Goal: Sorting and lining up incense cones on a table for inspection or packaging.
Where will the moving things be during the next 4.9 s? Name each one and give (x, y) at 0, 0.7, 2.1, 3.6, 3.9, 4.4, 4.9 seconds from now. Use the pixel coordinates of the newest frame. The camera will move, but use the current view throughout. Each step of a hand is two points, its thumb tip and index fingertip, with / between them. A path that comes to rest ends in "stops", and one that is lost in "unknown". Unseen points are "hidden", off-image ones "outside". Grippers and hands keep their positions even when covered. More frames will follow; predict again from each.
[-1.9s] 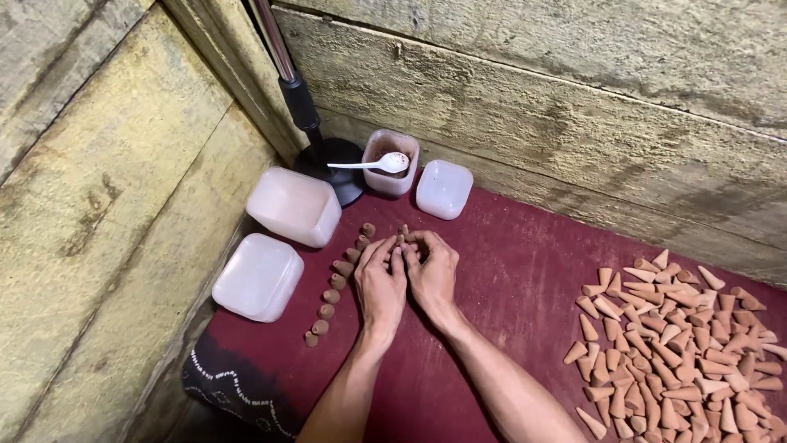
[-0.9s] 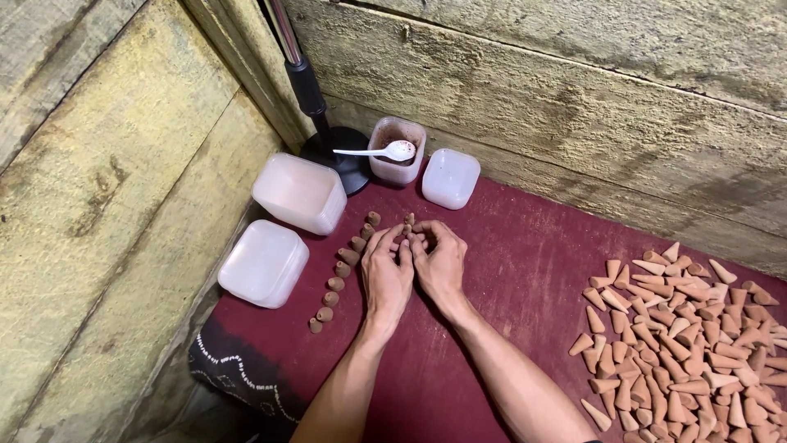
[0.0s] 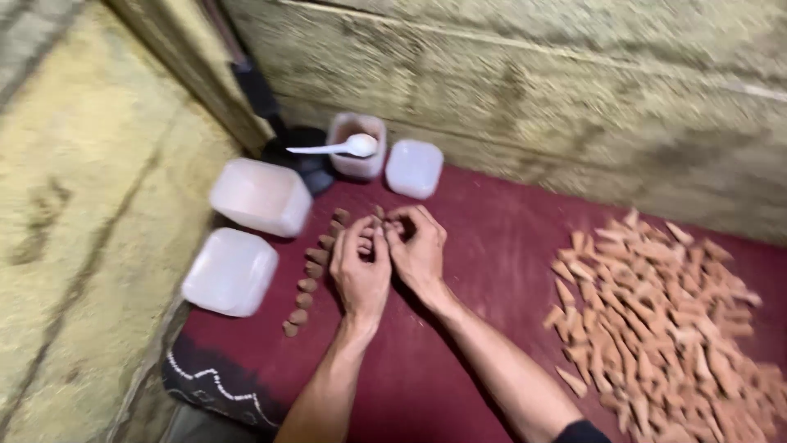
small tan incense cone: hidden hidden (517, 274) (372, 228) stops
left hand: (376, 231)/(371, 218) (570, 331)/(574, 310) (517, 287)/(527, 277) (368, 252)/(365, 227) stops
right hand: (388, 228)/(388, 218) (603, 339)/(608, 329) (518, 286)/(528, 260) (368, 235)/(371, 226) (367, 237)/(372, 227) (367, 239)/(373, 228) (373, 242)/(379, 229)

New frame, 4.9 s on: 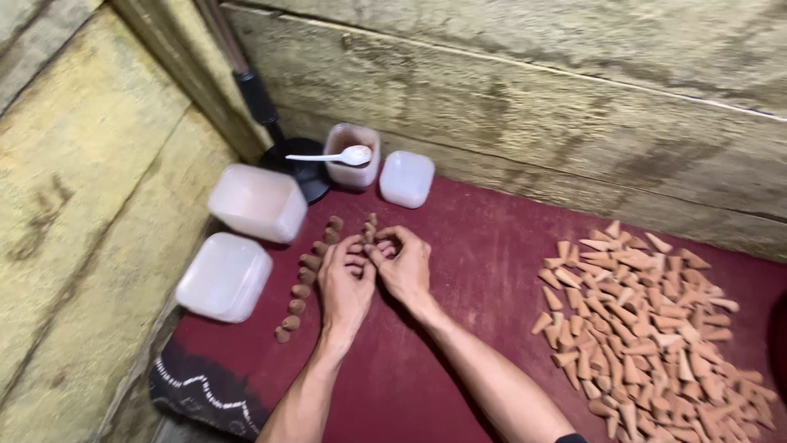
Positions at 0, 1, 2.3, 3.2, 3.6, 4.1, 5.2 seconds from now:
small tan incense cone: hidden hidden (550, 293) (372, 260) (354, 256) stops
left hand: (366, 264)/(360, 237) (563, 290)/(567, 276) (552, 304)/(554, 291) (366, 271)/(367, 257) (348, 266)/(349, 254) stops
right hand: (369, 249)/(375, 237) (566, 298)/(569, 294) (561, 303)/(557, 285) (372, 268)/(371, 254) (354, 264)/(356, 252) (353, 262)/(354, 254) (357, 256)/(358, 251)

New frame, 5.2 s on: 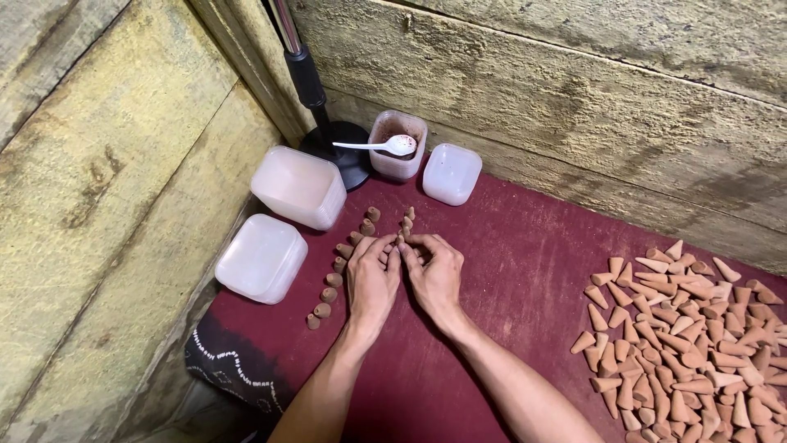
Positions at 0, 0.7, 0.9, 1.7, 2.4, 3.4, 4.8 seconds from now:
small tan incense cone: hidden hidden hidden hidden hidden (613, 324) (439, 274)
left hand: (393, 250)/(395, 238) (399, 254)/(397, 239) (439, 263)/(434, 253) (641, 329)/(651, 317) (607, 345)/(611, 332) (621, 338)/(632, 320) (438, 287)/(442, 275)
right hand: (402, 246)/(403, 241) (413, 253)/(415, 242) (453, 268)/(455, 254) (651, 335)/(652, 321) (612, 352)/(620, 349) (618, 341)/(617, 332) (442, 285)/(443, 272)

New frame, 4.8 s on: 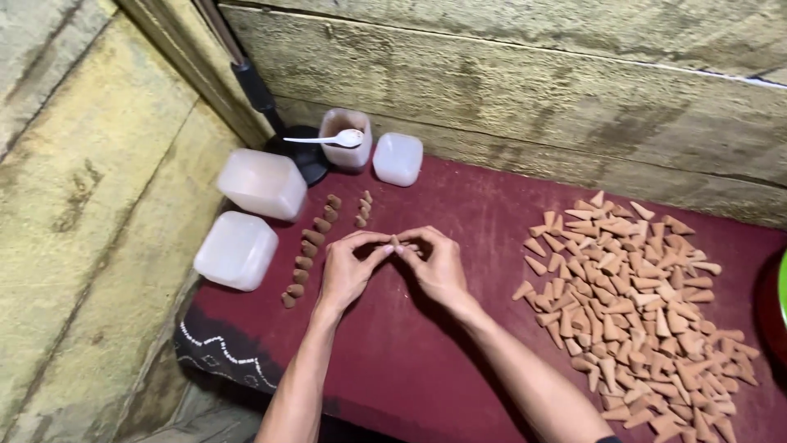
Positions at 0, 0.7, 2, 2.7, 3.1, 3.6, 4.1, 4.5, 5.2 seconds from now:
small tan incense cone: (395, 241) (355, 228) (355, 226) (361, 228) stops
small tan incense cone: hidden hidden hidden hidden hidden hidden (687, 323) (693, 319) (709, 324)
left hand: (393, 250)/(395, 239) (349, 233)/(352, 224) (352, 234)/(350, 223) (384, 234)/(382, 233) (522, 272)/(525, 263) (670, 319)/(670, 309) (665, 322)/(662, 316) (687, 325)/(688, 318) (691, 325)/(709, 321)
right hand: (397, 249)/(397, 237) (356, 232)/(354, 226) (363, 234)/(359, 225) (402, 258)/(399, 247) (549, 280)/(549, 268) (668, 322)/(670, 314) (686, 331)/(691, 329) (689, 332)/(693, 321) (695, 333)/(706, 310)

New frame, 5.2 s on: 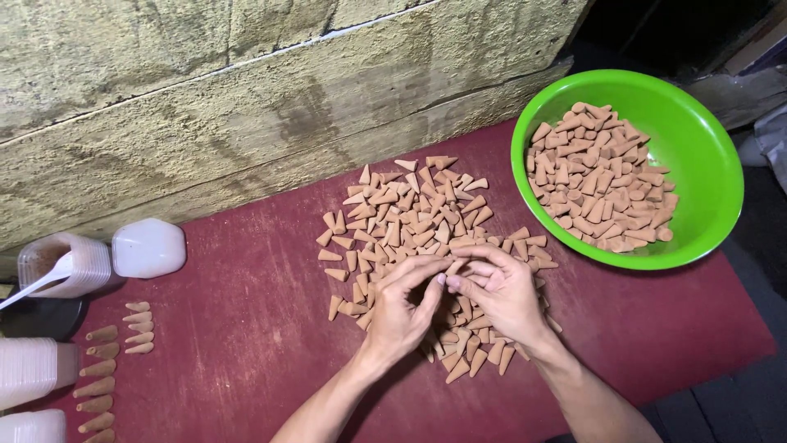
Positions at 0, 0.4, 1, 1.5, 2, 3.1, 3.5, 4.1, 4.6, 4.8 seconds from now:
small tan incense cone: (454, 267) (446, 276) (304, 341) (165, 387) (121, 369) (136, 358) stops
left hand: (440, 277)/(450, 265) (444, 291)/(444, 268) (298, 358)/(292, 342) (153, 403)/(150, 387) (118, 380)/(105, 368) (125, 374)/(123, 364) (126, 375)/(122, 362) (131, 381)/(111, 365) (117, 385)/(94, 378) (163, 354)/(146, 346)
right hand: (449, 280)/(450, 253) (444, 283)/(448, 263) (300, 352)/(302, 332) (166, 404)/(162, 387) (123, 378)/(109, 372) (144, 368)/(135, 367) (135, 371)/(133, 369) (146, 371)/(150, 367) (146, 359)/(143, 357) (185, 331)/(178, 327)

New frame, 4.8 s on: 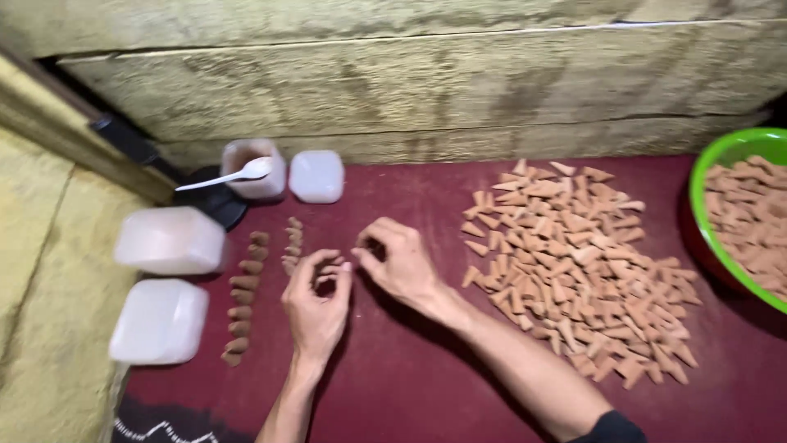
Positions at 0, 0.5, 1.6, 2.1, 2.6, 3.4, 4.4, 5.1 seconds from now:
small tan incense cone: hidden hidden (553, 219) (565, 211) (567, 219) (476, 288) (274, 284) (276, 280)
left hand: (344, 265)/(335, 253) (532, 240)/(529, 227) (552, 221)/(554, 213) (563, 218)/(559, 207) (563, 225)/(559, 214) (475, 295)/(471, 274) (278, 291)/(271, 278) (275, 285)/(271, 276)
right hand: (359, 252)/(358, 246) (566, 242)/(570, 232) (550, 236)/(548, 222) (563, 225)/(568, 206) (565, 232)/(571, 209) (475, 300)/(479, 279) (281, 294)/(276, 280) (286, 289)/(279, 273)

